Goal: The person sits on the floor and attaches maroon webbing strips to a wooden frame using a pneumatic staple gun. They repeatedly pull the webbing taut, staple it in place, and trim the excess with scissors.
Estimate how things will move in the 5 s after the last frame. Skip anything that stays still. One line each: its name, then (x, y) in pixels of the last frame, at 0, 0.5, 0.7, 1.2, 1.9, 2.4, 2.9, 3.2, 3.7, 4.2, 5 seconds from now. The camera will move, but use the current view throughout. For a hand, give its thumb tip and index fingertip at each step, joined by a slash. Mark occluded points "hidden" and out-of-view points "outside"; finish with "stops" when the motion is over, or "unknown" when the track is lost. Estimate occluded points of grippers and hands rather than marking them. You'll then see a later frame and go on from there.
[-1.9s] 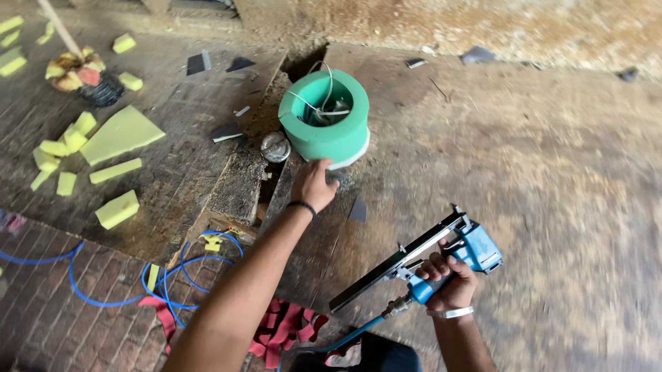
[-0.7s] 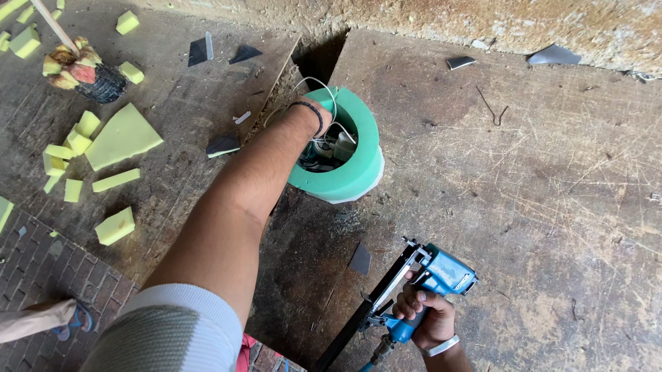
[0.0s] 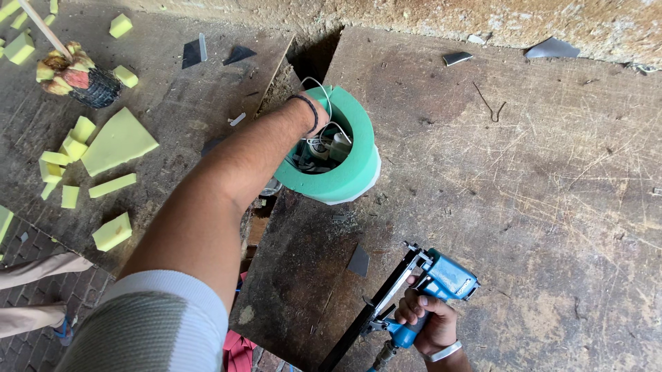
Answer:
blue pneumatic staple gun: (424, 292) (423, 293) (426, 298) (436, 312) (445, 340) (481, 357) outside outside outside outside outside
strip of metal staples: hidden hidden (310, 145) (352, 234) (404, 306) outside hidden hidden hidden hidden hidden
left hand: (308, 132)/(315, 130) (307, 131)/(308, 129) (302, 126)/(304, 122) (330, 243)/(325, 238) (381, 320)/(379, 319) outside outside outside outside outside outside
right hand: (423, 298)/(409, 280) (419, 298)/(405, 283) (421, 301)/(408, 286) (432, 319)/(419, 299) (447, 343)/(432, 323) (479, 367)/(459, 348) outside outside outside outside outside

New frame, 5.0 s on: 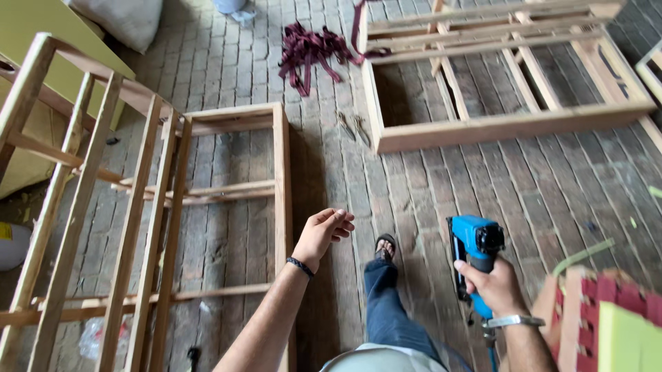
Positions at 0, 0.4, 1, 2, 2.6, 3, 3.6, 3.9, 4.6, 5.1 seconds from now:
blue pneumatic staple gun: (474, 250) (434, 84) outside outside outside outside outside outside (332, 68) (342, 71)
long maroon webbing strap: (313, 52) (313, 52) (313, 52) (313, 52) outside outside outside outside outside outside
left hand: (339, 211)/(349, 220) (317, 91)/(324, 97) outside outside outside outside outside outside outside (353, 8)/(352, 10)
right hand: (458, 263)/(467, 271) (423, 100)/(430, 105) outside outside outside outside outside outside (330, 59)/(332, 73) (347, 84)/(349, 88)

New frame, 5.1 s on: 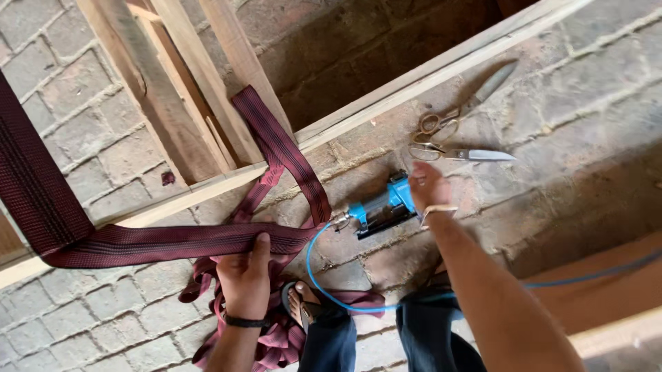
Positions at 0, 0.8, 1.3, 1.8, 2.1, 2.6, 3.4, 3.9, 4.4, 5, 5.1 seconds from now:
blue pneumatic staple gun: (388, 205) (408, 211) (408, 211) (408, 211) (408, 211) (408, 211) (408, 211) (408, 211) (420, 198) outside hidden
long maroon webbing strap: (233, 241) (236, 241) (213, 266) (210, 252) (211, 239) (218, 249) (341, 229) (343, 230) (339, 227) (350, 307) outside
scissors with shiny blades: (462, 154) (474, 170) (408, 252) (8, 293) outside outside (530, 164) (561, 97) stops
left hand: (266, 240)/(268, 242) (271, 224)/(274, 212) (214, 258)/(229, 252) (215, 258)/(230, 254) (215, 248)/(230, 243) (215, 260)/(225, 257) (346, 255)/(352, 246) (355, 257)/(359, 234) (349, 253)/(354, 233) (361, 348)/(378, 326) outside
right hand: (416, 178)/(420, 168) (438, 169)/(444, 180) (447, 264)/(451, 261) (338, 219)/(347, 189) (295, 181)/(299, 171) (287, 209)/(271, 189) (487, 198)/(495, 206) (433, 194)/(436, 200) (400, 186)/(404, 204) outside unknown

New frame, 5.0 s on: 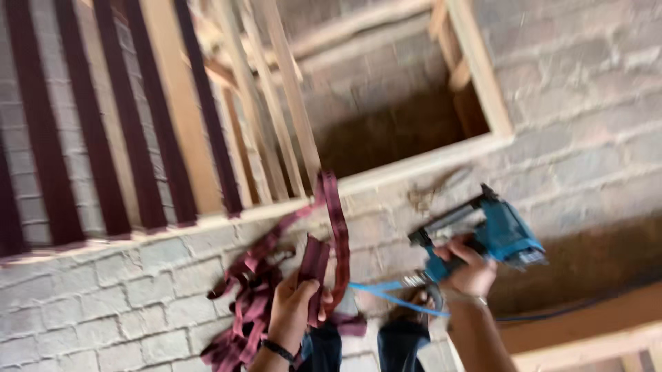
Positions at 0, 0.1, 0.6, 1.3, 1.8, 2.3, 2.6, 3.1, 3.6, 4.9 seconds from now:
blue pneumatic staple gun: (481, 238) (541, 243) outside outside outside outside outside outside outside outside
long maroon webbing strap: (313, 269) (316, 264) (133, 303) outside outside outside outside outside outside outside
left hand: (314, 280)/(322, 277) (311, 279)/(321, 279) (133, 325)/(158, 298) outside outside outside outside outside outside outside
right hand: (454, 246)/(461, 245) (498, 255)/(501, 252) outside outside outside outside outside outside outside outside

